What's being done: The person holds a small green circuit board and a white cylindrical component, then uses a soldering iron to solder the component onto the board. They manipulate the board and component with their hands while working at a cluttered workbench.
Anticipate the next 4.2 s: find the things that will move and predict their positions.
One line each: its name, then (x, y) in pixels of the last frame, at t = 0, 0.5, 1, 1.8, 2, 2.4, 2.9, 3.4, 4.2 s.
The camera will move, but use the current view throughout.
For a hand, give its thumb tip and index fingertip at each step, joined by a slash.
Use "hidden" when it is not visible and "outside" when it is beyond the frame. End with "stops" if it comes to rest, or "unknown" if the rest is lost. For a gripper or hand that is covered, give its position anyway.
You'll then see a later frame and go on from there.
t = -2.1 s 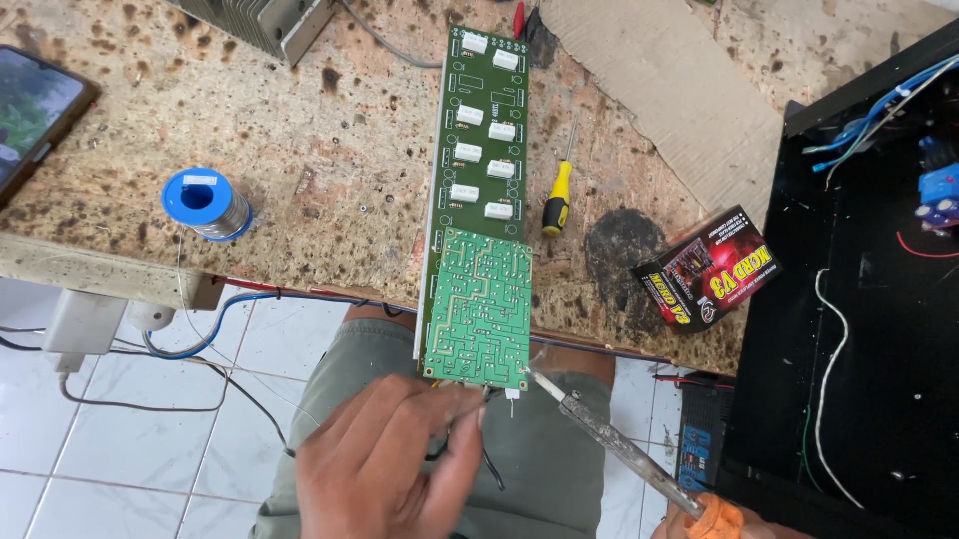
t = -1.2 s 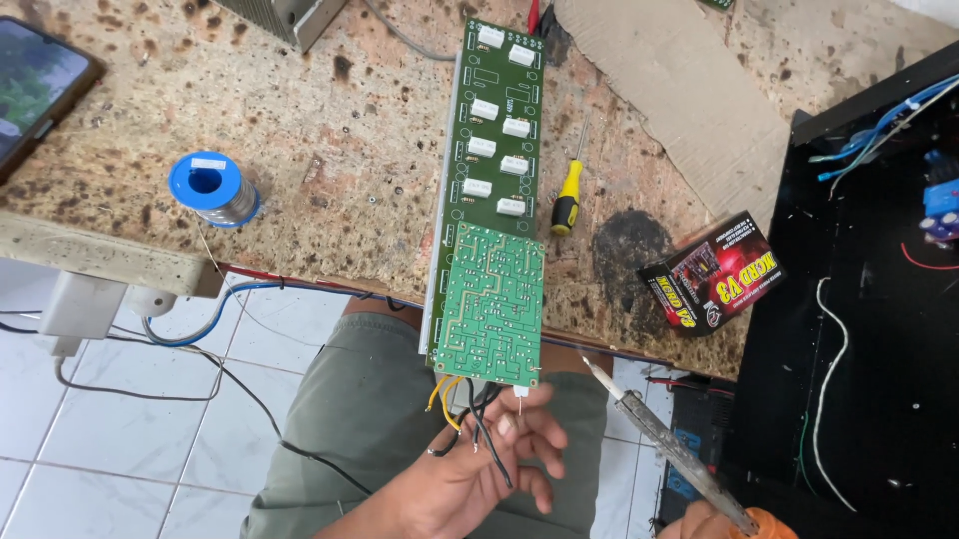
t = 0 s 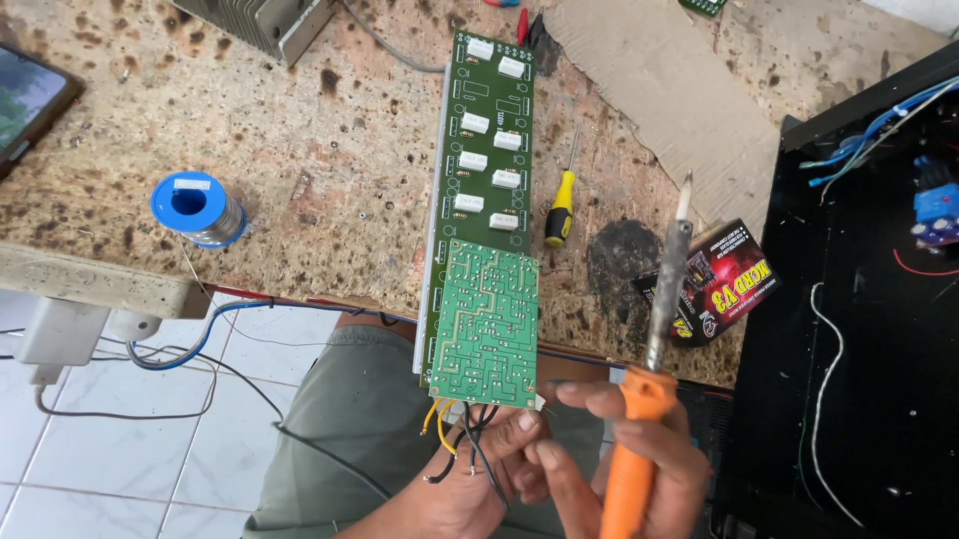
orange-handled soldering iron: (652, 377) (616, 333) (619, 333) (618, 339) (643, 368) (693, 495) stops
white component with wire leads: (538, 403) (533, 403) (537, 395) (542, 383) (544, 380) stops
left hand: (533, 414)/(542, 435) (533, 416)/(551, 420) (517, 402)/(569, 375) (523, 397)/(554, 406) (524, 396)/(554, 434) (529, 397)/(561, 433) (531, 394)/(568, 425) stops
right hand: (555, 442)/(628, 437) (539, 407)/(592, 387) (548, 400)/(598, 388) (559, 393)/(597, 394) (586, 450)/(618, 415) (708, 502)/(709, 508) (757, 526)/(730, 525) (782, 527)/(767, 523) (770, 525)/(759, 536)

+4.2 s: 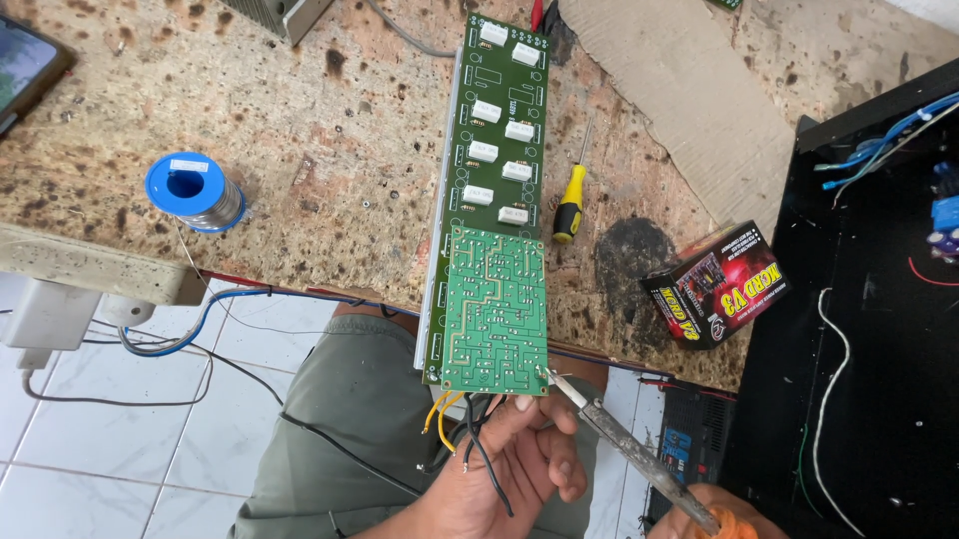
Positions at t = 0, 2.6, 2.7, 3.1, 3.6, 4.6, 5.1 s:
orange-handled soldering iron: (689, 503) hidden hidden (737, 514) (734, 524) (705, 516) (663, 509)
thin solder wire strand: (252, 326) (252, 326) (252, 326) (252, 326) (316, 385) outside (376, 470)
left hand: (531, 395)/(571, 426) (480, 424)/(510, 418) (451, 423)/(457, 434) (328, 388)/(359, 334) (385, 517)/(392, 505) outside (497, 516)/(521, 522)

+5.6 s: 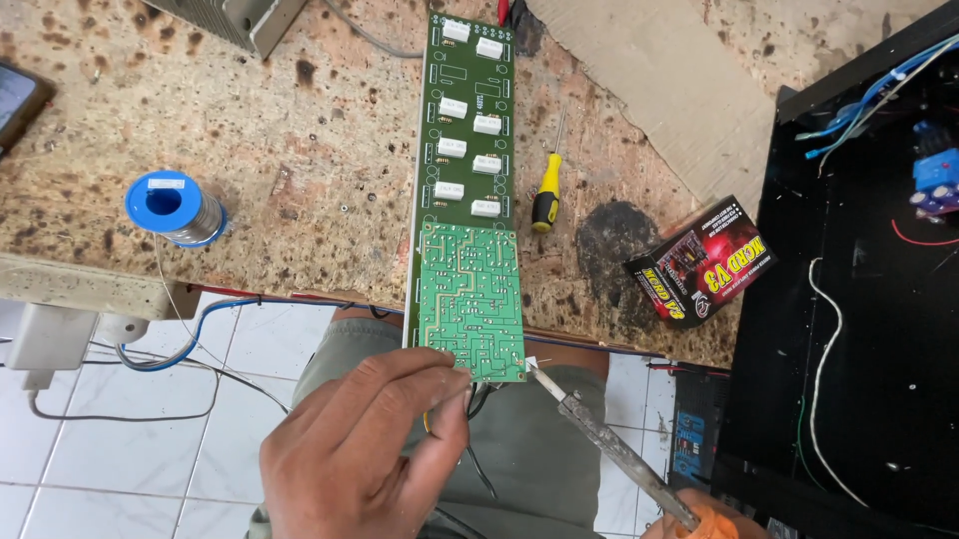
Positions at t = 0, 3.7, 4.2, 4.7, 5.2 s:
orange-handled soldering iron: (682, 511) (355, 465) outside (117, 20) (133, 46)
white component with wire leads: (530, 362) (530, 362) (526, 368) (522, 373) (518, 378)
left hand: (459, 376)/(460, 377) outside/(333, 531) outside (80, 95)/(88, 105) (437, 440)/(449, 332)
right hand: (705, 497)/(714, 512) outside unknown

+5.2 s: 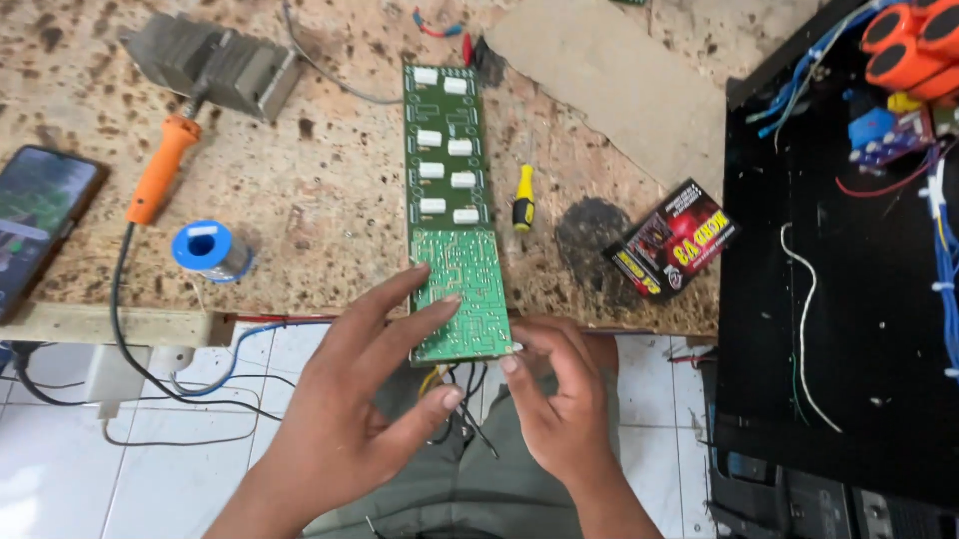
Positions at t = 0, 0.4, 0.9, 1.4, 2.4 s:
white component with wire leads: (515, 347) (529, 369) (539, 363) (534, 358) (498, 366)
left hand: (447, 386)/(446, 300) (461, 359)/(472, 311) (462, 356)/(473, 312) (461, 361)/(467, 311) (431, 348)/(447, 301)
right hand: (510, 362)/(510, 333) (526, 379)/(514, 358) (520, 364)/(512, 343) (521, 364)/(511, 340) (570, 348)/(553, 324)

